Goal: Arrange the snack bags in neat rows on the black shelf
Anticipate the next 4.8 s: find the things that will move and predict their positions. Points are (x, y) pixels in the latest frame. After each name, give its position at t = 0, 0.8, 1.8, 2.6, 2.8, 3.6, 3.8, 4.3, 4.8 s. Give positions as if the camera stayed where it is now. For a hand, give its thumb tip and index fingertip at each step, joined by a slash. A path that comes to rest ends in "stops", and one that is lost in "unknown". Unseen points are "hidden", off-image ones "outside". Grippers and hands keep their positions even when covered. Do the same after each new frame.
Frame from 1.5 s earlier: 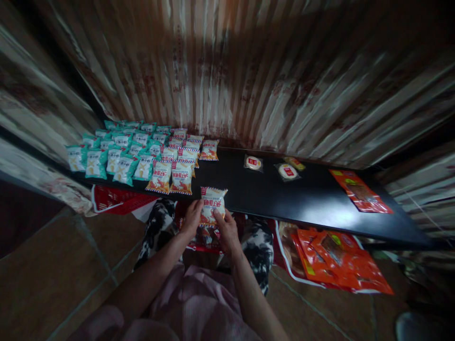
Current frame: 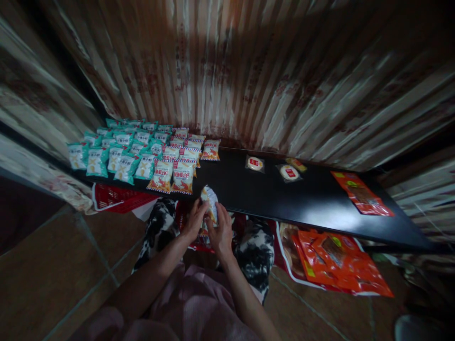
white and orange snack bag with striped edges: (210, 206) (206, 203) (204, 204) (208, 203) (210, 203) (218, 200) (218, 198) (216, 188) (216, 183)
left hand: (207, 202)/(207, 199) (202, 197)/(204, 198) (206, 198)/(205, 197) (209, 199)/(208, 198) (210, 199)/(209, 197) (210, 211)/(212, 201) (210, 210)/(212, 199) (209, 200)/(211, 189) (208, 195)/(210, 183)
right hand: (210, 217)/(215, 203) (205, 225)/(205, 212) (209, 223)/(208, 212) (206, 219)/(215, 205) (207, 218)/(216, 205) (220, 209)/(220, 202) (221, 205)/(222, 200) (220, 193)/(219, 189) (217, 189)/(217, 189)

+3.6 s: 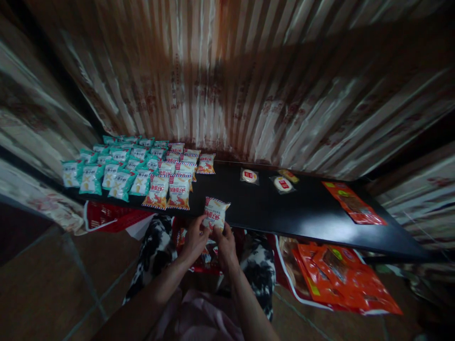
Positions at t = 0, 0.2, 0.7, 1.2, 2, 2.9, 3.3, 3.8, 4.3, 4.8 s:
white and orange snack bag with striped edges: (215, 216) (214, 213) (212, 203) (211, 198) (213, 187) (210, 176) (208, 173) stops
left hand: (207, 228)/(209, 217) (206, 227)/(209, 214) (205, 216)/(207, 204) (205, 211)/(206, 198) (207, 207)/(207, 194) (207, 195)/(206, 182) (206, 193)/(205, 180) stops
right hand: (216, 225)/(217, 217) (218, 221)/(218, 215) (216, 209)/(215, 204) (213, 204)/(213, 204) (215, 193)/(215, 192) (212, 181)/(213, 180) (210, 179)/(212, 177) (211, 178)/(215, 176) (209, 178)/(216, 171) (209, 180)/(214, 172)

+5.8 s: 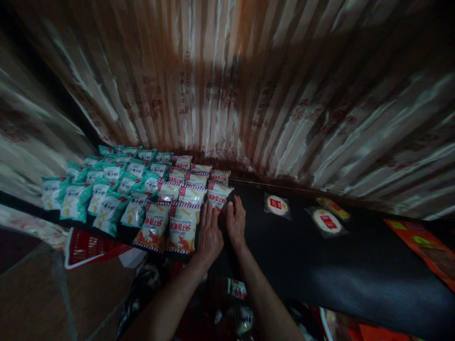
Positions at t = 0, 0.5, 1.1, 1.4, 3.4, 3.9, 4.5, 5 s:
white and orange snack bag with striped edges: hidden hidden hidden hidden hidden (208, 319) (212, 317) (217, 328)
left hand: (214, 228)/(216, 208) (215, 226)/(215, 208) (215, 226)/(218, 210) (218, 227)/(222, 215) (202, 315)/(197, 308) (203, 319)/(200, 312) (208, 328)/(209, 306) (210, 316)/(213, 306)
right hand: (231, 204)/(233, 196) (224, 199)/(225, 193) (221, 199)/(228, 193) (227, 209)/(233, 202) (215, 314)/(212, 295) (219, 320)/(216, 307) (227, 311)/(223, 307) (233, 314)/(226, 306)

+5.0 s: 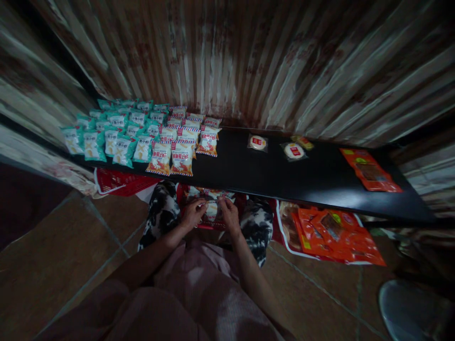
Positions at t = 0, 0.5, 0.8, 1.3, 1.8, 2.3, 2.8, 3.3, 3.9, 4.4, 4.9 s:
white and orange snack bag with striped edges: (210, 209) (208, 210) (210, 209) (208, 207) (205, 200) (205, 197) (209, 196) (220, 189) (211, 188) stops
left hand: (206, 205)/(208, 202) (206, 196)/(205, 199) (208, 197)/(209, 197) (204, 190)/(206, 194) (201, 183)/(204, 186) (199, 179)/(202, 183) (199, 178)/(203, 182) (211, 187)/(207, 184) (212, 185)/(211, 183) (211, 184)/(210, 184) (208, 184)/(209, 184)

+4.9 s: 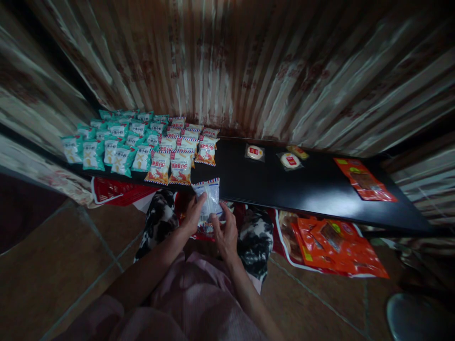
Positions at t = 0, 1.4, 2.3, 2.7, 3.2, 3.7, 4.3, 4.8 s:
white and orange snack bag with striped edges: (208, 201) (204, 201) (211, 199) (216, 201) (219, 204) (218, 203) (209, 192) (209, 188)
left hand: (206, 194)/(207, 193) (202, 194)/(202, 192) (205, 198)/(207, 195) (205, 201)/(210, 199) (208, 203)/(208, 201) (214, 203)/(214, 201) (205, 191)/(206, 191) (202, 190)/(202, 187)
right hand: (216, 216)/(221, 204) (219, 213)/(219, 204) (210, 210)/(217, 197) (210, 211)/(220, 197) (215, 209)/(221, 202) (219, 207)/(220, 200) (213, 205)/(210, 199) (211, 198)/(209, 196)

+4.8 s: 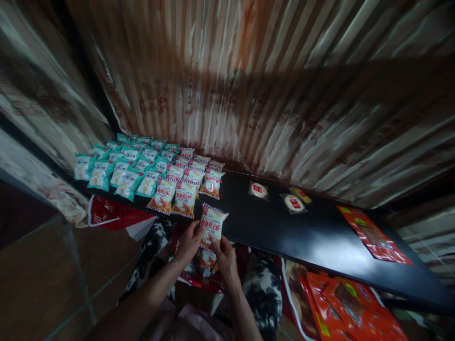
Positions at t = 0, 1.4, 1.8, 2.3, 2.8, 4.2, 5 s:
white and orange snack bag with striped edges: (212, 225) (217, 208) (216, 199) (214, 193) (214, 192) stops
left hand: (205, 227)/(204, 223) (208, 226)/(209, 213) (210, 219)/(208, 206) (208, 214)/(207, 200) (208, 211)/(208, 197) (211, 210)/(209, 197) (209, 212)/(211, 201)
right hand: (214, 238)/(210, 234) (220, 215)/(219, 216) (219, 207)/(219, 206) (218, 202)/(217, 201) (216, 201)/(217, 199) (213, 199)/(218, 192) (216, 212)/(219, 206)

